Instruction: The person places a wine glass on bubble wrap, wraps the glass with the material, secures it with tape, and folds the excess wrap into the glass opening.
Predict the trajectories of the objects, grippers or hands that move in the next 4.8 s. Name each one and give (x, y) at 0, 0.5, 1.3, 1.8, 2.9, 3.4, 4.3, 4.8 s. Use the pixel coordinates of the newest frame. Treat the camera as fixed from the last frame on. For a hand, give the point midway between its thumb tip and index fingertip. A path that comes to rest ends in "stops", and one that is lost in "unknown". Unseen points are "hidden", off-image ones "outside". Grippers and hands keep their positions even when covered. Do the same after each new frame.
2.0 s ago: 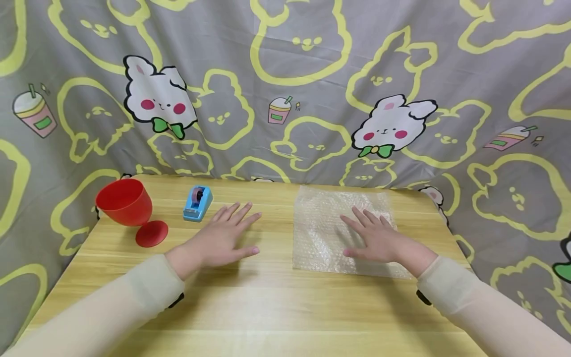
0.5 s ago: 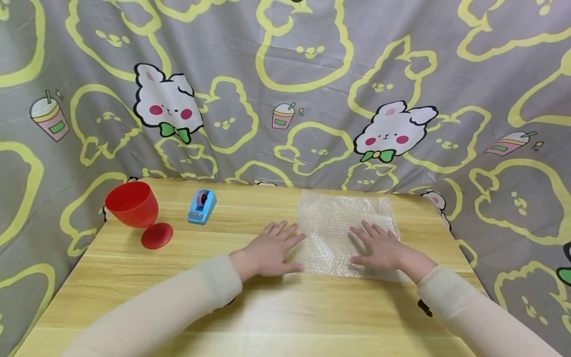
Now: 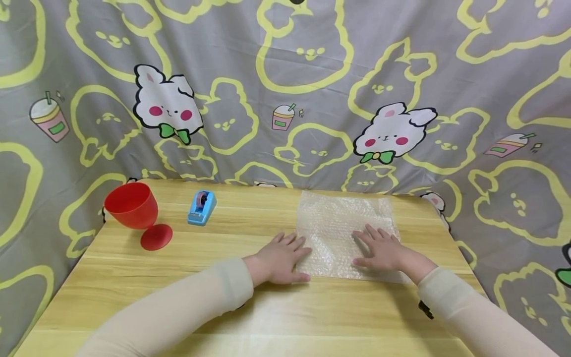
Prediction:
clear bubble wrap sheet: (349, 235) (345, 236) (339, 239) (329, 241) (311, 243) (303, 243) (298, 242) (296, 242)
left hand: (311, 265) (309, 268) (300, 268) (292, 272) (275, 270) (267, 270) (261, 270) (261, 270)
right hand: (354, 248) (355, 252) (349, 255) (339, 257) (318, 259) (311, 259) (317, 260) (325, 263)

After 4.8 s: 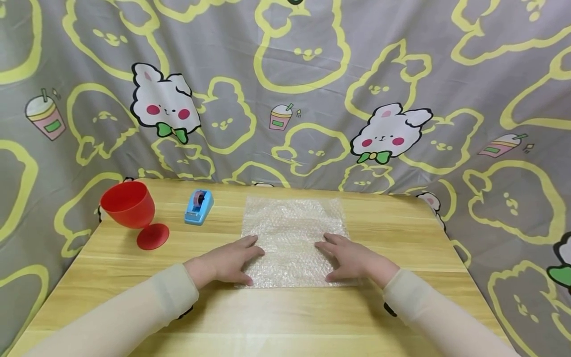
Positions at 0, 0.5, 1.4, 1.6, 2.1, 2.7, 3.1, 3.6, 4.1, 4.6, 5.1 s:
left hand: (258, 269) (254, 270) (230, 247) (223, 237) (190, 211) (161, 197) (134, 189) (118, 193) (119, 198) (131, 201) (140, 204)

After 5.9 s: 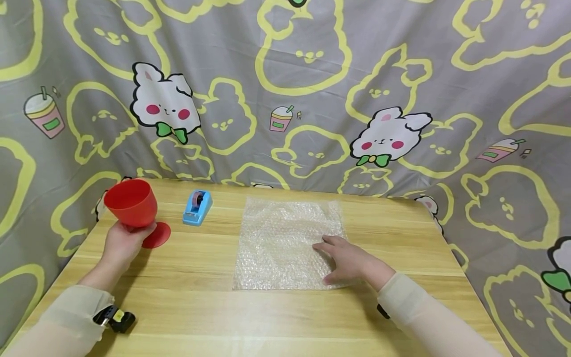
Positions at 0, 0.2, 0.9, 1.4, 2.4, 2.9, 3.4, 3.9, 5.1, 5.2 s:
red plastic wine glass: (138, 213) (141, 216) (146, 218) (153, 217) (189, 215) (211, 213) (230, 213) (241, 216) (256, 231) (255, 231)
left hand: (146, 220) (148, 222) (154, 225) (161, 225) (195, 228) (215, 228) (234, 231) (244, 234) (257, 250) (257, 251)

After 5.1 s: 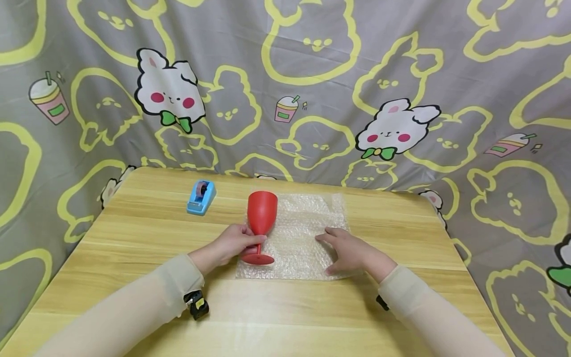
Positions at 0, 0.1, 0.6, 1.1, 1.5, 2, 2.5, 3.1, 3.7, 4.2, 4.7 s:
left hand: (261, 242) (261, 242) (261, 243) (262, 242) (263, 242) (263, 242) (263, 243) (263, 243) (263, 242) (250, 229) (240, 215)
right hand: (322, 256) (322, 256) (322, 255) (314, 246) (299, 237) (281, 221) (275, 213) (271, 207) stops

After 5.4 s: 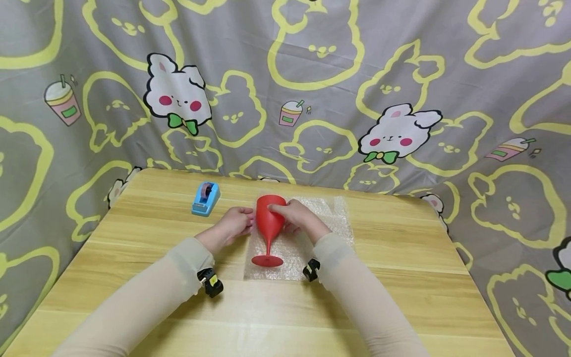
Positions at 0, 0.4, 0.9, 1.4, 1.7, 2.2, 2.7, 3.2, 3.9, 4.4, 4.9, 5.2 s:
left hand: (251, 218) (255, 216) (259, 213) (259, 210) (258, 210) (259, 210) (262, 208) (262, 205) (265, 207) (267, 206) (271, 206) (272, 206)

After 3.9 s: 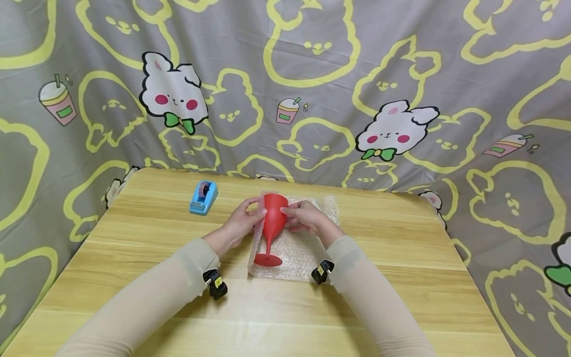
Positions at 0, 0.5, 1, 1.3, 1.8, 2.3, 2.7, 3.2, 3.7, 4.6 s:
left hand: (262, 205) (265, 205) (269, 205) (270, 204) (272, 204) (275, 205) (275, 203) (265, 203) (266, 207) (267, 207)

